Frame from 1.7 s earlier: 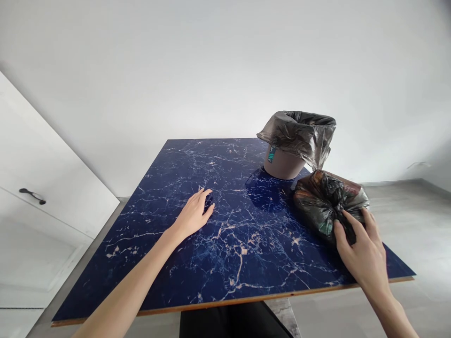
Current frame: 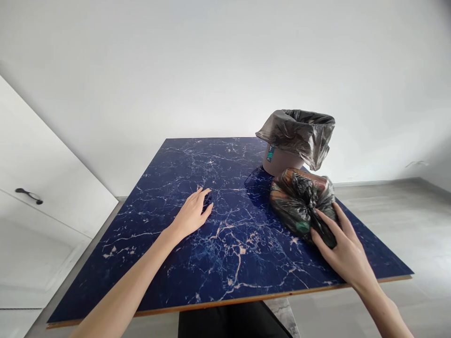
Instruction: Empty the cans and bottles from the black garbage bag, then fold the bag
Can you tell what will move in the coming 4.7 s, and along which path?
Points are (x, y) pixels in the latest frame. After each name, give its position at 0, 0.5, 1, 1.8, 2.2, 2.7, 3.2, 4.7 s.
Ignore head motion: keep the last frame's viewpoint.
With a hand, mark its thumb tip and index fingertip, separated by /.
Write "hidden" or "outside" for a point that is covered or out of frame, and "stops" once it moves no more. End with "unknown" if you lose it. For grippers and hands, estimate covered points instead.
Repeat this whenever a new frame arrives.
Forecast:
black garbage bag: (302, 204) (241, 205) (235, 206) (243, 217) (244, 216) (242, 214) (242, 216) (246, 217)
left hand: (212, 204)/(212, 191) (213, 200)/(218, 192) (222, 212)/(225, 203) (222, 218)/(222, 214) (218, 210)/(221, 204) (220, 211)/(226, 206) (221, 212)/(224, 209) (232, 228)/(230, 209)
right hand: (313, 229)/(315, 211) (252, 234)/(247, 216) (246, 232)/(237, 220) (242, 235)/(243, 228) (250, 230)/(258, 238) (248, 234)/(248, 217) (254, 230)/(257, 235) (302, 221)/(313, 223)

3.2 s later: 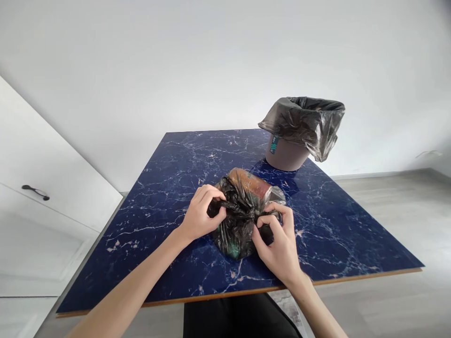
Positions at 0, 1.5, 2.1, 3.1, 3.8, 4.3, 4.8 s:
black garbage bag: (244, 209) (243, 212) (241, 212) (242, 232) (244, 222) (235, 216) (224, 208)
left hand: (221, 206)/(224, 202) (233, 222)/(231, 203) (234, 232)/(228, 212) (210, 213)/(229, 202) (247, 208)/(265, 196) unknown
right hand: (256, 223)/(259, 228) (306, 214)/(318, 215) (302, 219)/(301, 216) (297, 221)/(295, 221) (298, 220)/(293, 222) stops

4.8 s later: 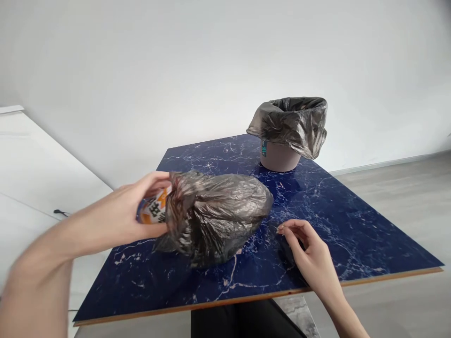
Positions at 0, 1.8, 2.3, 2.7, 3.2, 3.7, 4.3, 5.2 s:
black garbage bag: (216, 218) hidden (222, 222) (217, 218) (209, 233) (209, 235) (209, 235) (218, 241)
orange soda can: (155, 207) (118, 206) stops

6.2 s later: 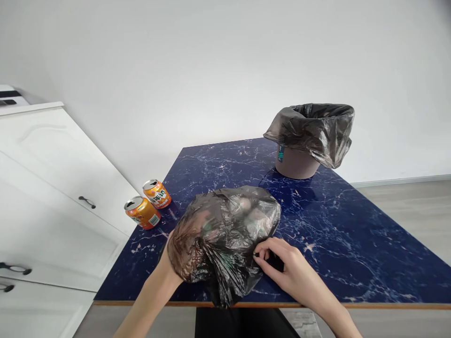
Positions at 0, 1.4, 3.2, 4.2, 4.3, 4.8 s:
black garbage bag: (225, 241) (243, 243) (247, 245) (235, 249) stops
clear plastic bottle with teal cap: hidden hidden hidden (122, 206) (138, 207) (158, 204)
left hand: (211, 230)/(215, 212) (169, 165)/(161, 166) unknown
right hand: (259, 256)/(256, 259) (283, 243)/(284, 245) stops

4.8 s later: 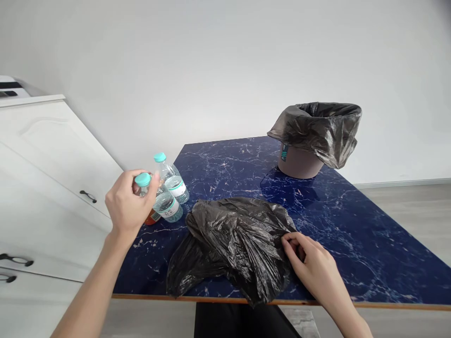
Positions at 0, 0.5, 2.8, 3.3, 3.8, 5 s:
black garbage bag: (235, 247) (236, 245) (249, 269) (235, 259) (229, 267) (270, 270)
left hand: (158, 175)/(148, 179) (146, 185)/(121, 171) (226, 248)/(230, 223) unknown
right hand: (283, 242)/(283, 245) (291, 267)/(292, 254) unknown

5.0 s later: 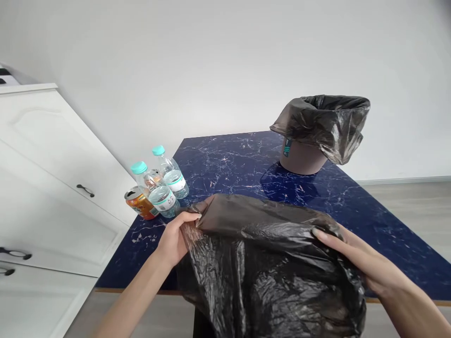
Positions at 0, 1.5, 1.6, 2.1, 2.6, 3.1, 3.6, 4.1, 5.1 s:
black garbage bag: (271, 266) (270, 260) (268, 259) (268, 260) (265, 270) (256, 238) (257, 235) (249, 230) (253, 221)
left hand: (199, 216)/(206, 212) (257, 262)/(255, 222) (258, 268)/(253, 221) outside/(245, 279) (216, 293)/(228, 292) (200, 218)/(196, 224) (246, 255)/(252, 228) (223, 231)/(227, 206) (232, 239)/(231, 207)
right hand: (313, 227)/(302, 213) (297, 239)/(289, 211) (281, 248)/(278, 213) (284, 252)/(281, 219) (331, 321)/(300, 275) (319, 245)/(316, 245) (297, 263)/(291, 227) (293, 242)/(283, 217) (263, 233)/(266, 204)

